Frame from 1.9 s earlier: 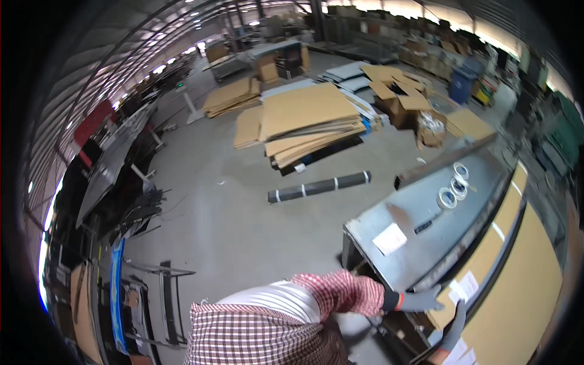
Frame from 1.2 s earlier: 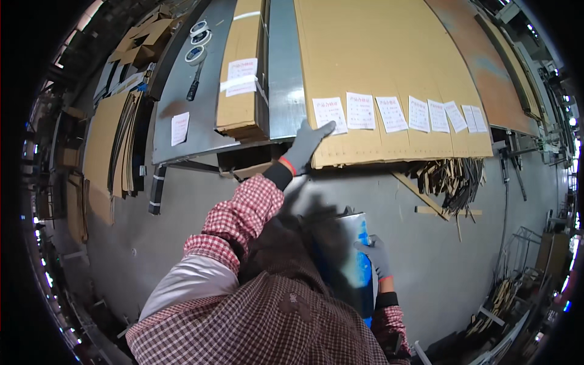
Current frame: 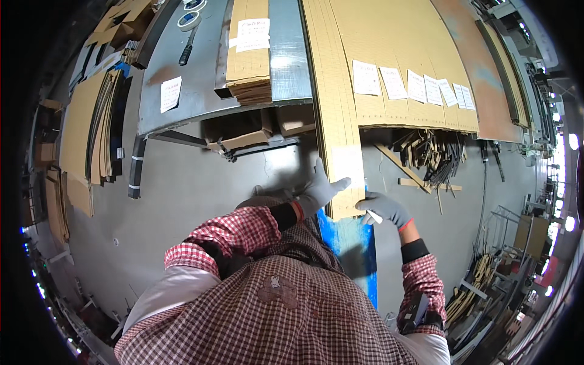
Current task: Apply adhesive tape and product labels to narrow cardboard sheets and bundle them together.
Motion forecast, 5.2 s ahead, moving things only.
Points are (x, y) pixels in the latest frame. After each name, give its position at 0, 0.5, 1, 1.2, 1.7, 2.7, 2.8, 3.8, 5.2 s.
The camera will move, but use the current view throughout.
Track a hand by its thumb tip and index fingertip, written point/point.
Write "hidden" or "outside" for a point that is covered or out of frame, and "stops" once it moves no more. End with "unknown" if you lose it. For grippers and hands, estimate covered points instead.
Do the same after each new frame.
white adhesive tape roll: (374, 215) (391, 169) (315, 188) (299, 175) (362, 175) (374, 190) (382, 183) (377, 187) (363, 184)
thin labeled cardboard strip bundle: (332, 87) (335, 93) (333, 95) (332, 87) (333, 94) (341, 148) (341, 148) (344, 153) (353, 218)
left hand: (343, 178)/(328, 160) (307, 178)/(306, 162) (324, 178)/(328, 178) (321, 181)/(326, 178) (353, 185)/(356, 170) (323, 199)/(320, 178) (318, 196)/(313, 179) (365, 187)/(364, 179) (333, 204)/(325, 175)
right hand: (364, 206)/(357, 199) (379, 176)/(369, 168) (346, 173)/(364, 152) (327, 188)/(352, 163) (357, 180)/(359, 171) (366, 197)/(355, 190) (370, 187)/(362, 182) (366, 186)/(371, 173) (369, 195)/(355, 185)

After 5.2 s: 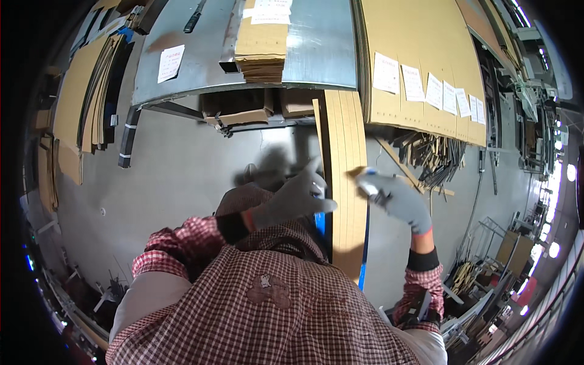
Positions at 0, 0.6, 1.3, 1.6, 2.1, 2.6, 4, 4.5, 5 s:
white adhesive tape roll: (368, 184) (373, 187) (378, 190) (364, 184) (371, 182) (380, 181) (382, 196) (375, 178) (368, 176)
thin labeled cardboard strip bundle: (348, 214) (348, 214) (348, 217) (347, 214) (348, 204) (350, 245) (350, 253) (357, 244) (360, 243)
left hand: (334, 201)/(329, 169) (318, 173)/(321, 175) (360, 194)/(362, 185) (357, 191)/(361, 180) (348, 149)/(336, 141) (341, 185)/(317, 151) (367, 195)/(379, 186) (361, 195)/(365, 175) (344, 184)/(344, 160)
right hand: (372, 196)/(359, 184) (349, 168)/(347, 162) (332, 185)/(366, 162) (372, 187)/(371, 177) (368, 162)/(364, 155) (374, 185)/(367, 174) (341, 188)/(375, 169) (378, 179)/(376, 176) (365, 172)/(366, 170)

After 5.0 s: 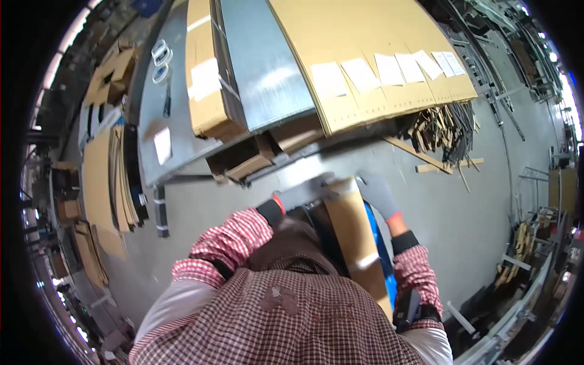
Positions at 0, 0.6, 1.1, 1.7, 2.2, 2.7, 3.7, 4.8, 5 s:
white adhesive tape roll: (361, 182) (385, 202) (398, 228) (407, 191) (348, 144) (391, 186) hidden (390, 160) (392, 160)
thin labeled cardboard strip bundle: (360, 251) (243, 56) (229, 39) (236, 73) stops
labeled cardboard strip bundle: (308, 41) (308, 41) (308, 41) (309, 34) (313, 46) (332, 93) (337, 101) (330, 89) (339, 98)
left hand: (336, 198)/(334, 175) (291, 73)/(283, 68) (278, 69)/(275, 64) (329, 93)/(318, 92) (331, 93)/(320, 90) (364, 177)/(340, 158) (339, 192)/(347, 189) (362, 149)/(361, 138) (358, 169)/(335, 150)
right hand: (356, 180)/(358, 176) (398, 197)/(398, 188) (393, 225)/(393, 220) (380, 195)/(391, 190) (354, 120)/(352, 131) (384, 204)/(380, 195) (358, 183)/(378, 150) (394, 158)/(395, 158) (387, 178)/(382, 172)

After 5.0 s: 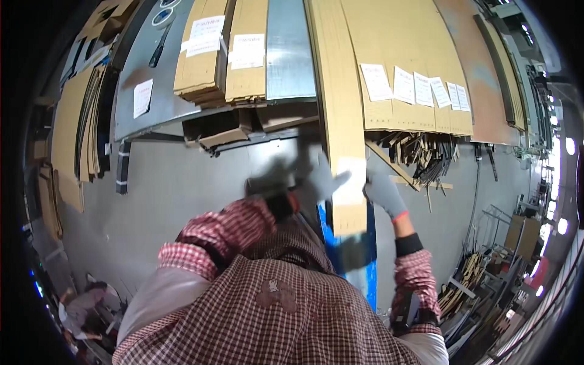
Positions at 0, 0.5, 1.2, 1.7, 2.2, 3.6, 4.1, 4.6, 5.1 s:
white adhesive tape roll: (376, 170) (393, 180) (373, 182) (317, 197) (376, 192) (376, 175) (302, 177) (364, 188) (370, 188)
labeled cardboard strip bundle: (343, 96) (348, 149) (348, 149) (348, 154) (347, 150) (349, 177) (348, 183) (347, 187) (350, 183)
left hand: (344, 172)/(324, 147) (315, 202)/(319, 181) (323, 190)/(323, 167) (319, 188)/(322, 187) (358, 196)/(360, 186) (324, 184)/(322, 170) (315, 189)/(316, 189) (359, 193)/(360, 179) (351, 174)/(344, 155)
right hand: (368, 187)/(364, 181) (380, 200)/(365, 179) (373, 182)/(373, 175) (336, 200)/(366, 170) (372, 192)/(378, 181) (375, 175)/(370, 169) (332, 198)/(360, 169) (364, 196)/(366, 185) (373, 167)/(374, 162)

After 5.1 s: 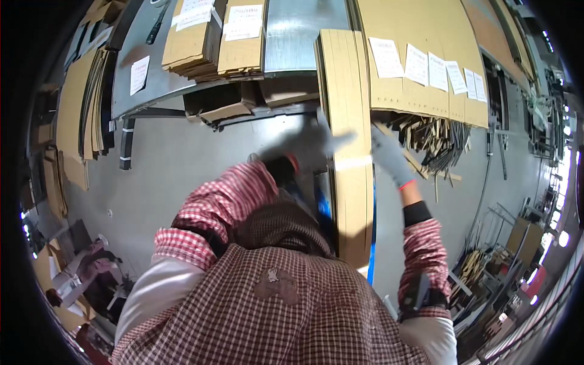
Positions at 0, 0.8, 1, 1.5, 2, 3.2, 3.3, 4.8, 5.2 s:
white adhesive tape roll: (373, 172) (384, 174) (353, 167) (296, 157) (365, 162) hidden hidden (378, 126) (381, 125)
thick taped cardboard strip bundle: (196, 16) (196, 16) (196, 16) (196, 16) (196, 16) outside outside outside outside
labeled cardboard strip bundle: (352, 164) (351, 221) (351, 221) (349, 233) (352, 233) outside outside outside outside
labeled cardboard strip bundle: (380, 29) (380, 29) (380, 29) (380, 29) (380, 29) (380, 29) (380, 29) (367, 13) (369, 19)
left hand: (352, 155)/(346, 134) (313, 191)/(318, 155) (329, 159)/(329, 152) (317, 166)/(324, 162) (358, 172)/(359, 158) (200, 13)/outside (194, 24)/(178, 5) (367, 68)/(347, 63) (375, 77)/(351, 73)
right hand: (379, 149)/(380, 144) (377, 178)/(362, 168) (358, 160)/(353, 153) (331, 175)/(363, 150) (372, 167)/(373, 154) (311, 40)/(313, 28) (305, 9)/(302, 3) (393, 102)/(382, 110) (390, 112)/(385, 105)

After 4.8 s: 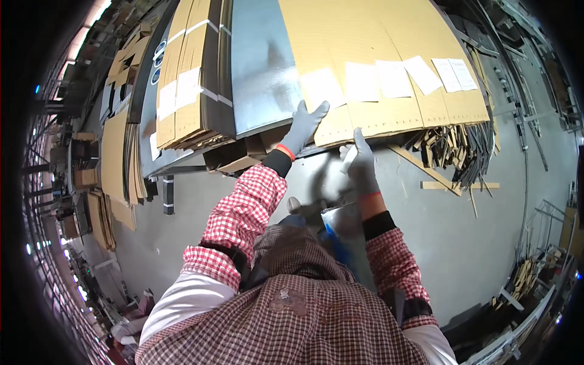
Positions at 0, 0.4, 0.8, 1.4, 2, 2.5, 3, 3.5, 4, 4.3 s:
white adhesive tape roll: (349, 159) (351, 158) (388, 230) (403, 187) (318, 204) (364, 192) (409, 181) (333, 245) (336, 210) (337, 199)
labeled cardboard strip bundle: (310, 47) (315, 53) (336, 110) (334, 118) (324, 106) (326, 112) (302, 102) (325, 161) stops
left hand: (326, 103)/(317, 102) (334, 110)/(321, 112) (355, 201)/(351, 194) (306, 205)/(306, 186) (322, 195)/(328, 195) (356, 202)/(363, 185) (364, 194)/(368, 167) (338, 248)/(342, 207) (340, 202)/(347, 198) (333, 204)/(339, 193)
right hand: (358, 130)/(351, 141) (354, 142)/(353, 135) (377, 223)/(371, 224) (402, 191)/(396, 185) (334, 208)/(360, 185) (356, 201)/(367, 194) (406, 168)/(406, 166) (335, 249)/(318, 234) (370, 191)/(368, 182) (342, 218)/(369, 181)

